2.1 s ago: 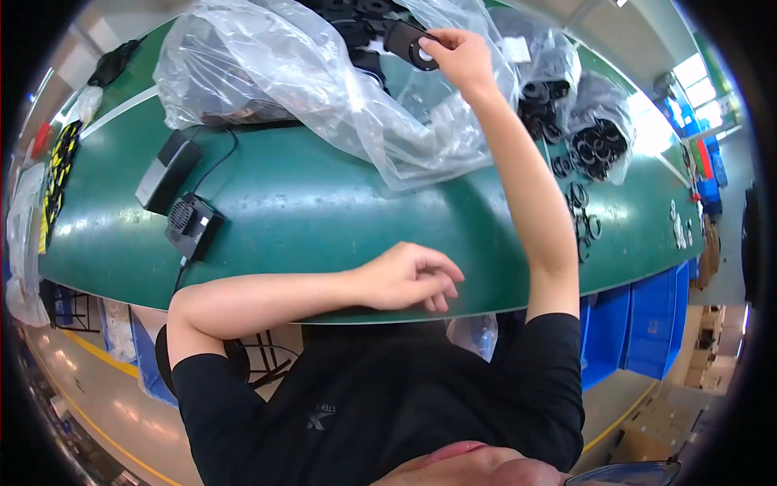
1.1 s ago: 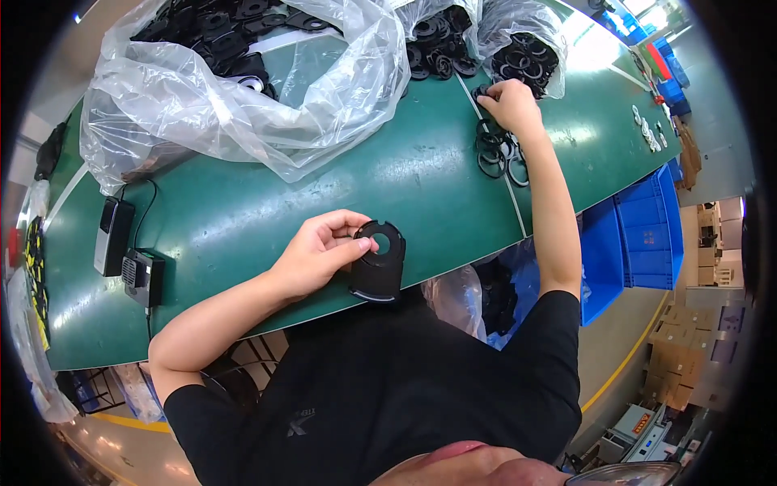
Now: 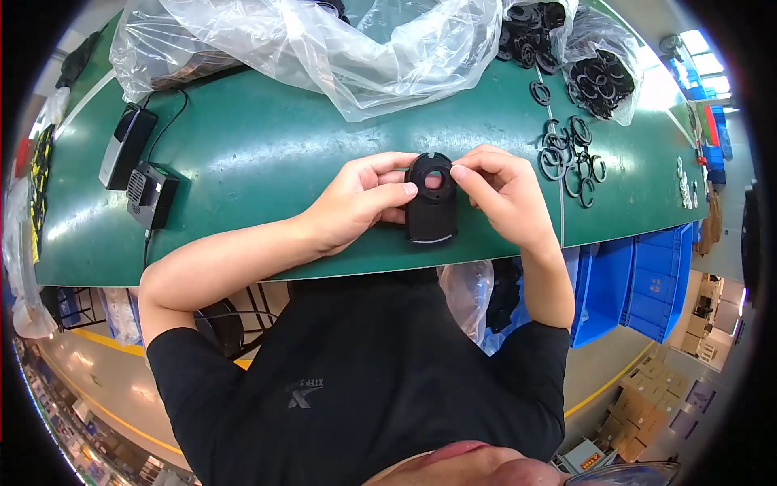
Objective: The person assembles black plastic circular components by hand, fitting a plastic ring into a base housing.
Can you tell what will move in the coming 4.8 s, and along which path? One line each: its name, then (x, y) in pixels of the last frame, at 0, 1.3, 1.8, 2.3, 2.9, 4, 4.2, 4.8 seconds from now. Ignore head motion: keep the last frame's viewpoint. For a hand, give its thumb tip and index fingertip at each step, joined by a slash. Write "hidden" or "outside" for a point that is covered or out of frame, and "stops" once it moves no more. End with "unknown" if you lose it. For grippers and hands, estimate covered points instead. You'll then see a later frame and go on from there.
black plastic base housing: (431, 200) (428, 209) (429, 206) (428, 202) (431, 201) (426, 216) stops
flat black plastic ring: (433, 179) (430, 187) (430, 185) (430, 180) (435, 178) (436, 197) stops
black C-shaped retaining ring: hidden (555, 169) (487, 178) (472, 178) (438, 177) (438, 195) stops
left hand: (416, 180)/(431, 163) (418, 186)/(429, 171) (417, 181)/(429, 171) (415, 174)/(431, 170) (419, 180)/(438, 167) (423, 194)/(434, 181) (422, 196)/(436, 187) (429, 204)/(435, 187)
right hand: (456, 172)/(453, 175) (549, 175)/(553, 171) (483, 195)/(491, 191) (469, 191)/(485, 151) (440, 201)/(457, 150) (445, 177)/(440, 170) (442, 181)/(438, 174) (445, 182)/(442, 165)

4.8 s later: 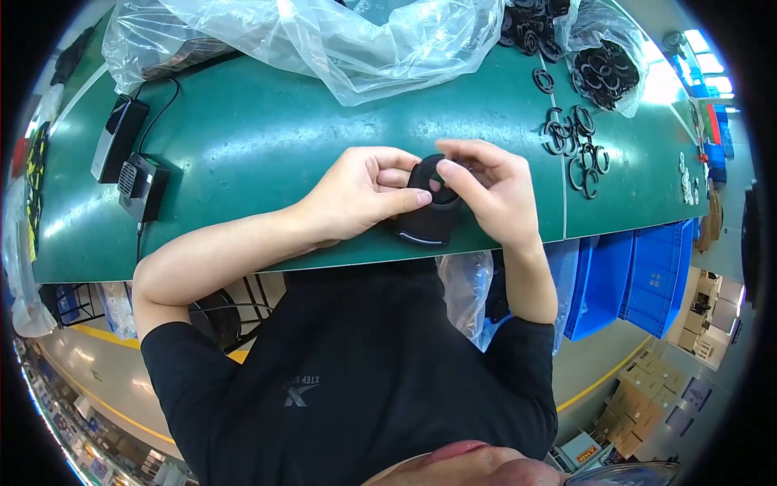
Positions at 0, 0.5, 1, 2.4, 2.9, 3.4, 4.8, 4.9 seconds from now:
black plastic base housing: (430, 203) (432, 192) (432, 195) (431, 195) (418, 212) (415, 226) (438, 197) (438, 199)
left hand: (427, 192)/(433, 175) (426, 195)/(436, 172) (424, 200)/(436, 171) (425, 195)/(436, 156) (421, 191)/(432, 179) (413, 192)/(423, 187) (423, 178)/(439, 166) (423, 181)/(438, 165)
right hand: (444, 169)/(441, 152) (449, 191)/(466, 158) (452, 202)/(461, 176) (460, 183)/(466, 166) (441, 194)/(443, 182) (432, 196)/(427, 192) (447, 182)/(449, 151) (443, 188)/(447, 153)

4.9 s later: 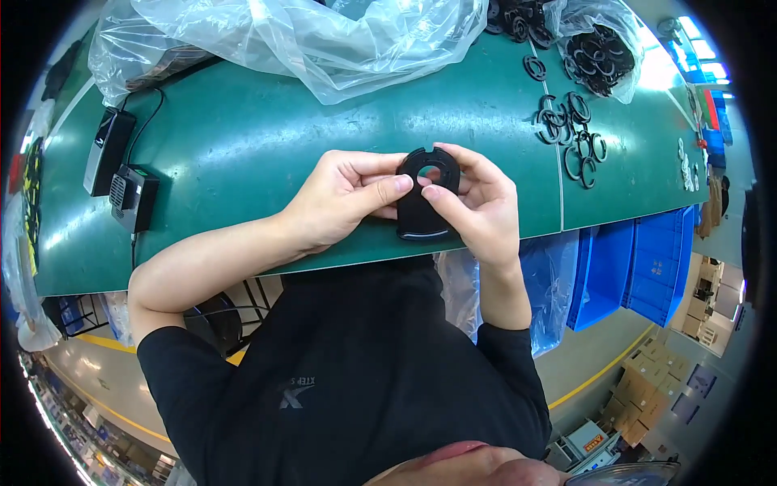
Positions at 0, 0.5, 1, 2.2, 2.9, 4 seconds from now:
black plastic base housing: (426, 196) (430, 196) (427, 228) hidden hidden hidden
flat black plastic ring: (429, 174) (431, 175) (426, 208) hidden hidden hidden
black C-shaped retaining ring: (429, 174) (431, 175) (426, 206) hidden hidden hidden
left hand: (409, 178)/(425, 161) (410, 180)/(427, 166) (414, 183)/(430, 198) (385, 187)/(408, 187) (411, 200)/(429, 204) (420, 215)/(436, 219)
right hand: (431, 184)/(435, 148) (430, 189)/(431, 160) (442, 181)/(431, 176) (506, 312)/(508, 318) (533, 280)/(531, 265) outside

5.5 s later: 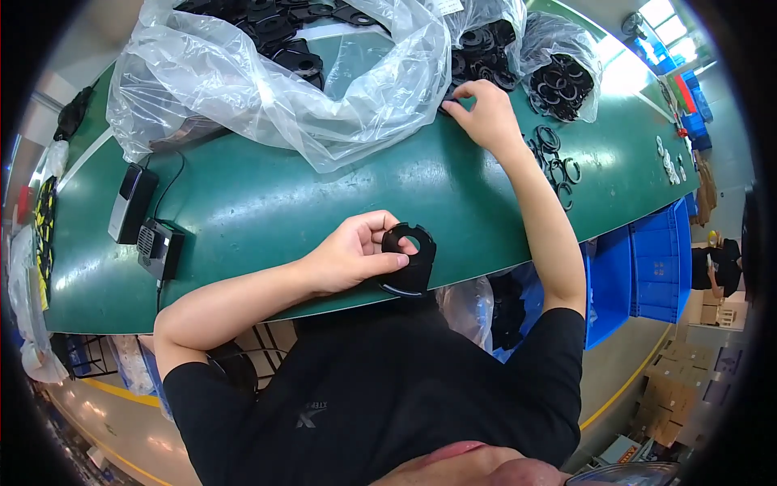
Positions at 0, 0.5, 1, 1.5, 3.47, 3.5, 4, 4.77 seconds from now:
black plastic base housing: (407, 260) (405, 258) (406, 247) (409, 234) (407, 245) stops
flat black plastic ring: hidden hidden (473, 98) (405, 216) (404, 225) stops
left hand: (405, 260)/(407, 241) (405, 254)/(412, 234) (397, 230)/(411, 221) (399, 227)/(410, 205) (394, 229)/(407, 217) stops
right hand: (448, 107)/(453, 99) (450, 98)/(450, 88) (487, 97)/(486, 94) (423, 209)/(420, 207) (540, 129)/(531, 132) (539, 129)/(530, 131) (532, 135)/(525, 137) (547, 133)/(541, 130)

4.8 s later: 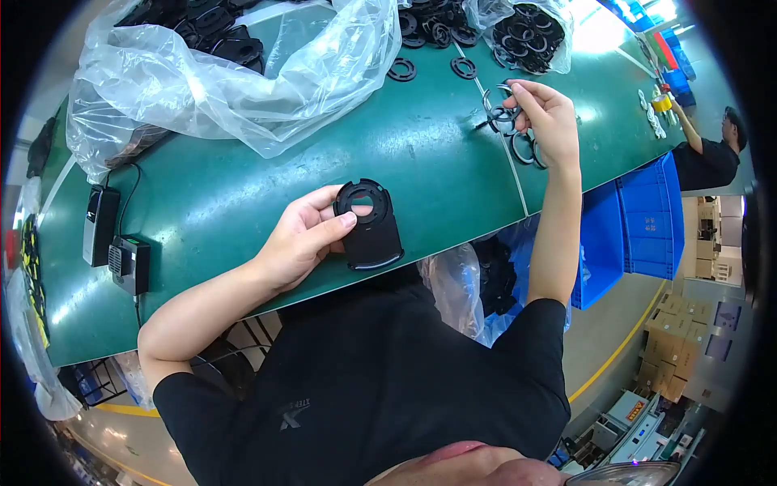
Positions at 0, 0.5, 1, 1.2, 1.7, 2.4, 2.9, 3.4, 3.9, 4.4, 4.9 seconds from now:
flat black plastic ring: (362, 203) (363, 204) (361, 204) (362, 201) (363, 198) (366, 191) (368, 192) (370, 206) (375, 214) stops
black C-shaped retaining ring: (506, 98) (509, 96) (513, 121) (425, 161) (413, 168) (373, 190) (367, 191) (371, 204) (374, 213) stops
left hand: (353, 213)/(365, 193) (354, 215)/(367, 194) (352, 214)/(367, 193) (347, 201)/(368, 191) (344, 195)/(362, 182) (343, 194)/(367, 174) (351, 204)/(366, 175) (360, 214)/(374, 190) (363, 222)/(373, 207) (358, 217)/(375, 212) (363, 223)/(371, 208)
right hand: (515, 86)/(508, 83) (516, 90)/(513, 86) (513, 115)/(507, 103) (418, 178)/(424, 169) (419, 185)/(420, 144) (380, 210)/(386, 151) (371, 211)/(376, 161) (371, 203)/(375, 160) (374, 192)/(370, 189) (369, 200)/(367, 197) (377, 205)/(370, 194)

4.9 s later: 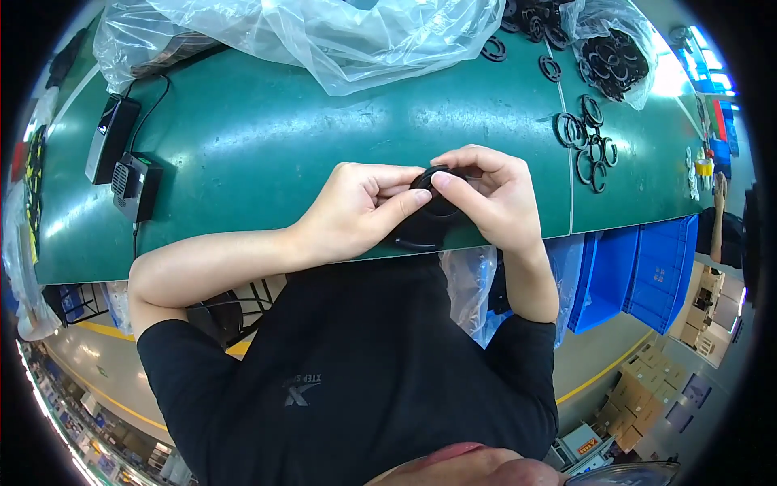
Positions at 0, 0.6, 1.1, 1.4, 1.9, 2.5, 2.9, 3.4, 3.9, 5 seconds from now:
black plastic base housing: (427, 210) (423, 214) (427, 189) (428, 188) (430, 189) (427, 198) (427, 209) (424, 212) (423, 218) (433, 189)
flat black plastic ring: (437, 192) (433, 195) (436, 168) (438, 167) (438, 168) (436, 178) (435, 190) (435, 194) (433, 199) (436, 167)
black C-shaped retaining ring: (437, 191) (433, 194) (440, 168) (448, 169) (440, 168) (441, 179) (435, 189) (435, 192) (433, 197) (436, 167)
left hand: (423, 195)/(432, 180) (416, 187)/(427, 186) (416, 169)/(432, 154) (412, 164)/(433, 152) (414, 167)/(437, 154) (419, 174)/(435, 169) (417, 191)/(429, 176) (416, 189)/(430, 179) (420, 190)/(436, 183) (425, 188)/(435, 161)
right hand: (441, 179)/(435, 166) (433, 174)/(426, 166) (433, 192)/(459, 142) (439, 189)/(473, 139) (437, 193)/(459, 143) (440, 195)/(459, 150) (441, 170)/(436, 158) (436, 176)/(434, 161) (435, 176)/(426, 171) (449, 195)/(465, 148)

